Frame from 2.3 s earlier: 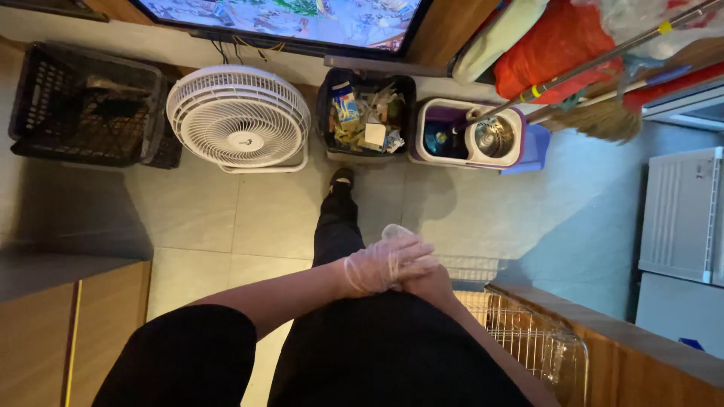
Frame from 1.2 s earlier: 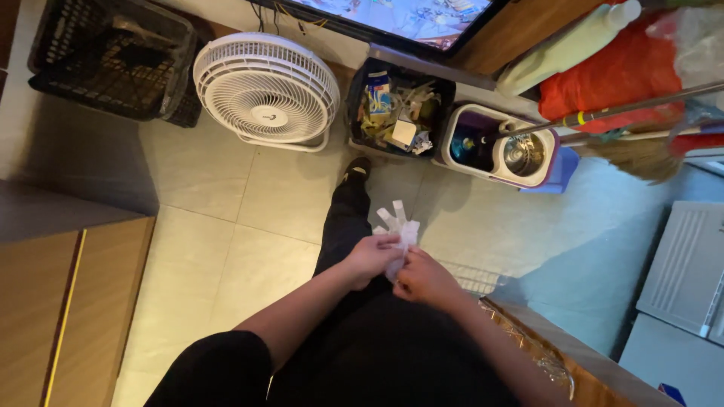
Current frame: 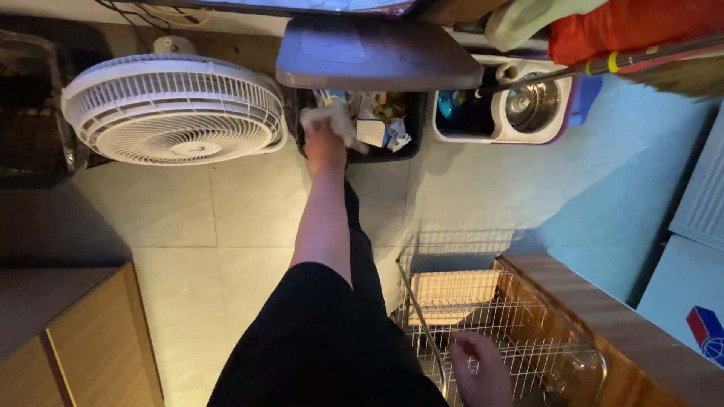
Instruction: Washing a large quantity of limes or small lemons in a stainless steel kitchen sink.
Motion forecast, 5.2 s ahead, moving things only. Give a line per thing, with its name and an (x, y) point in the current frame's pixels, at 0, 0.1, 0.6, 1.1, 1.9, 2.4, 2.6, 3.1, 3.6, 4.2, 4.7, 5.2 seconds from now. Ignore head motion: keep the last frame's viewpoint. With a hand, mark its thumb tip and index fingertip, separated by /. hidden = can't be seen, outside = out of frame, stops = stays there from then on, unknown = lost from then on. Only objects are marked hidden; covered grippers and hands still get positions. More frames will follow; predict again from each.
clear disposable gloves: (330, 121) (347, 112) (303, 158) (303, 158) hidden hidden hidden hidden hidden hidden hidden hidden
green lime: hidden hidden hidden hidden hidden hidden hidden hidden hidden (606, 406) outside (617, 399)
left hand: (333, 130)/(327, 118) (352, 134)/(346, 121) (333, 170)/(313, 144) (243, 362)/(243, 351) (286, 348)/(285, 339) (335, 312)/(334, 307) (436, 328)/(438, 312) outside (567, 385)/(575, 363) (618, 388)/(602, 397) (639, 397)/(643, 405) (632, 377)/(631, 385)
right hand: (453, 350)/(457, 339) (449, 354)/(452, 343) (433, 346)/(435, 337) (414, 368)/(415, 361) outside outside outside outside outside outside outside outside

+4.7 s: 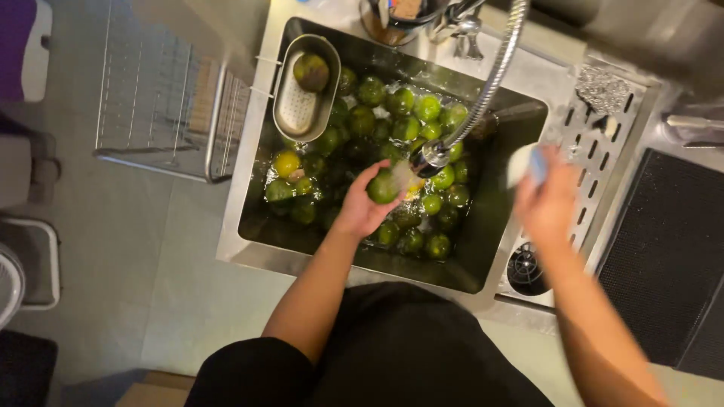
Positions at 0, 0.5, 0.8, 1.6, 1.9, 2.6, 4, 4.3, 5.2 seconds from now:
blue and white scrub brush: (528, 167) (352, 180) (362, 173) (425, 174) (430, 195) (446, 164) (598, 189) (589, 175) (429, 171)
green lime: (382, 188) (366, 192) (367, 194) (386, 190) (389, 191) (396, 192) (682, 209) (663, 206) (663, 206)
left hand: (374, 169)/(388, 165) (359, 163)/(375, 161) (359, 176)/(370, 174) (368, 174)/(389, 170) (383, 173)/(392, 170) (390, 168)/(402, 168) (369, 179)/(359, 144) (360, 181)/(344, 152) (355, 178)/(367, 153)
right hand: (529, 175)/(544, 151) (378, 168)/(377, 161) (374, 160)/(374, 155) (427, 159)/(427, 147) (440, 178)/(435, 167) (430, 159)/(436, 146) (665, 200)/(722, 204) (581, 177)/(616, 161) (419, 153)/(418, 145)

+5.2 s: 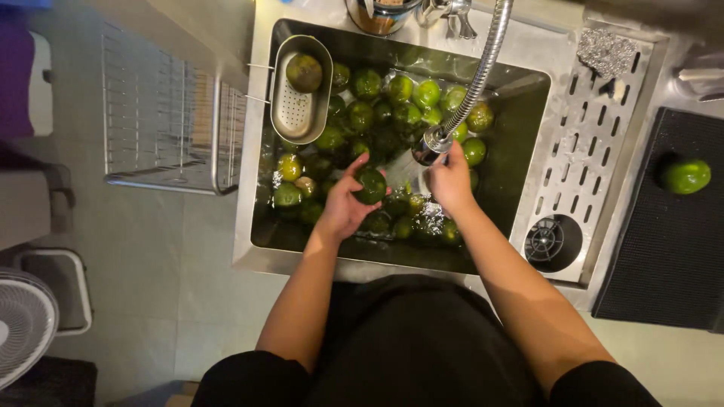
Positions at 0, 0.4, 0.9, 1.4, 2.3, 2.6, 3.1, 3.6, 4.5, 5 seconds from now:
blue and white scrub brush: (436, 170) (415, 188) (421, 187) (404, 187) (408, 174) (403, 182) (583, 190) (623, 226) (566, 194) (556, 204)
green lime: (369, 184) (395, 182) hidden hidden (393, 189) (384, 191) (397, 169) (510, 225) (664, 223) (664, 223)
left hand: (361, 184)/(371, 157) (391, 160)/(404, 155) (399, 173)/(414, 165) (389, 173)/(401, 166) (386, 167)/(397, 159) (381, 168)/(398, 162) (403, 151)/(409, 139) (483, 201)/(501, 195) (404, 204)/(395, 184) (429, 185)/(423, 166)
right hand: (424, 154)/(422, 145) (414, 182)/(425, 174) (409, 181)/(420, 178) (391, 179)/(402, 180) (406, 161)/(412, 155) (403, 172)/(409, 159) (594, 180)/(615, 184) (514, 237)/(537, 207) (564, 197)/(583, 184) (558, 206)/(576, 192)

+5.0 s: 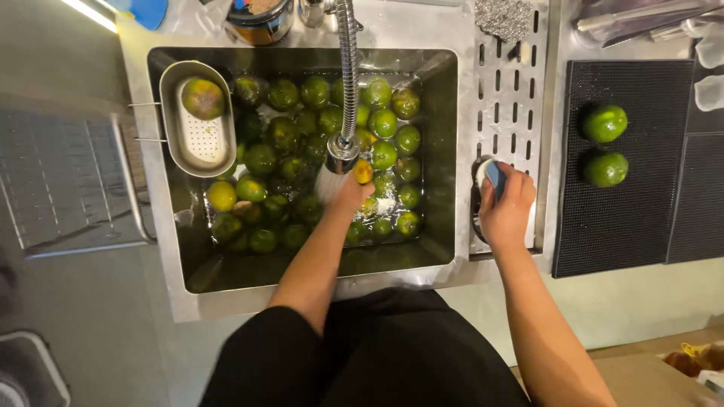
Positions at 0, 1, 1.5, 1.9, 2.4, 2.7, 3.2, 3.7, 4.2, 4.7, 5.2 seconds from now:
blue and white scrub brush: (491, 179) (494, 182) (494, 182) (494, 182) (494, 182) (496, 179) (452, 187) (337, 185) (344, 185) (365, 177) (355, 177)
yellowish lime: (362, 172) (314, 196) (212, 144) stops
green lime with yellow patch: hidden hidden hidden hidden hidden hidden (315, 200) (323, 210) (324, 210) (317, 205) (330, 208)
left hand: (373, 187)/(363, 170) (323, 212)/(299, 183) (322, 193)/(324, 176) (360, 168)/(354, 177) (360, 205)/(360, 176) (371, 200)/(360, 168) (286, 181)/(314, 170) (300, 194)/(311, 186) (306, 195)/(316, 190) (293, 190)/(313, 183) (308, 189)/(322, 184)
right hand: (488, 183)/(499, 165) (414, 232)/(411, 216) (440, 230)/(439, 218) (470, 265)/(470, 253) (487, 240)/(488, 229) (501, 197)/(524, 167) (440, 191)/(451, 176) (303, 177)/(313, 185) (316, 178)/(328, 172) (342, 176)/(348, 170) (331, 184)/(333, 170)

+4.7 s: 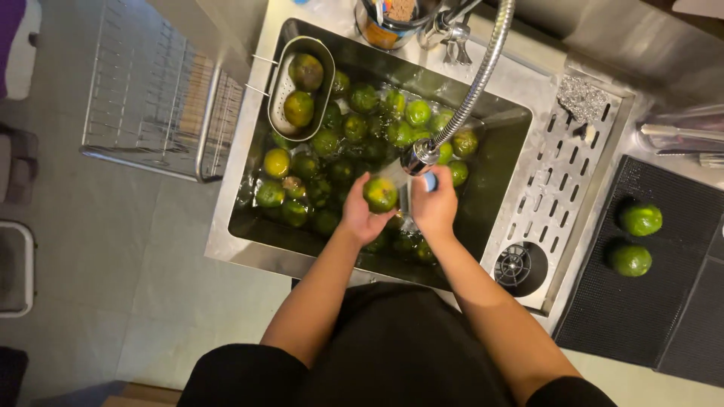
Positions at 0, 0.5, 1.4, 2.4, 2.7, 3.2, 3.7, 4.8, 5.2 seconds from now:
blue and white scrub brush: (421, 189) (416, 185) (401, 189) (434, 219) (414, 187) (432, 187) (417, 199) (547, 199) (511, 200)
green lime with yellow patch: (380, 194) (390, 202) (379, 189) (379, 194) (389, 199) (378, 208) (391, 216) (396, 192) (395, 192)
left hand: (365, 174)/(384, 174) (379, 178)/(391, 179) (369, 175)/(385, 175) (374, 173)/(398, 177) (381, 175)/(395, 170) (396, 216)/(383, 182) (385, 197)/(395, 191) (390, 173)/(409, 176) (388, 170)/(409, 171)
right hand: (419, 176)/(426, 173) (411, 178)/(417, 167) (399, 181)/(415, 170) (438, 203)/(441, 196) (420, 174)/(415, 172) (435, 167)/(434, 163) (416, 182)/(418, 179) (543, 194)/(570, 191) (509, 197)/(527, 183)

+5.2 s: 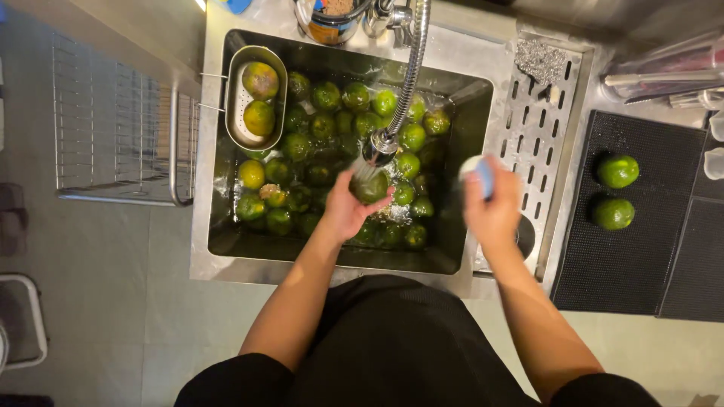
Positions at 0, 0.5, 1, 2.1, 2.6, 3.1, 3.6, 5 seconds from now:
blue and white scrub brush: (477, 177) (413, 157) (535, 172) (574, 198) (556, 181) (366, 191) (354, 197) (363, 193)
green lime with yellow patch: (370, 187) (363, 197) (371, 176) (623, 275) (616, 266) stops
green lime: hidden hidden hidden hidden (374, 186) (353, 197) (343, 192) (353, 194)
left hand: (350, 167)/(373, 165) (349, 176)/(369, 172) (364, 151)/(368, 146) (426, 210)/(418, 178) (393, 185)/(370, 163) (341, 180)/(358, 176) (333, 182)/(343, 172) (350, 175)/(356, 166)
right hand: (471, 175)/(486, 159) (406, 150)/(420, 139) (527, 171)/(562, 163) (626, 259)/(679, 275) (546, 182)/(575, 174) (359, 184)/(374, 173) (347, 171)/(355, 177) (357, 182)/(368, 173)

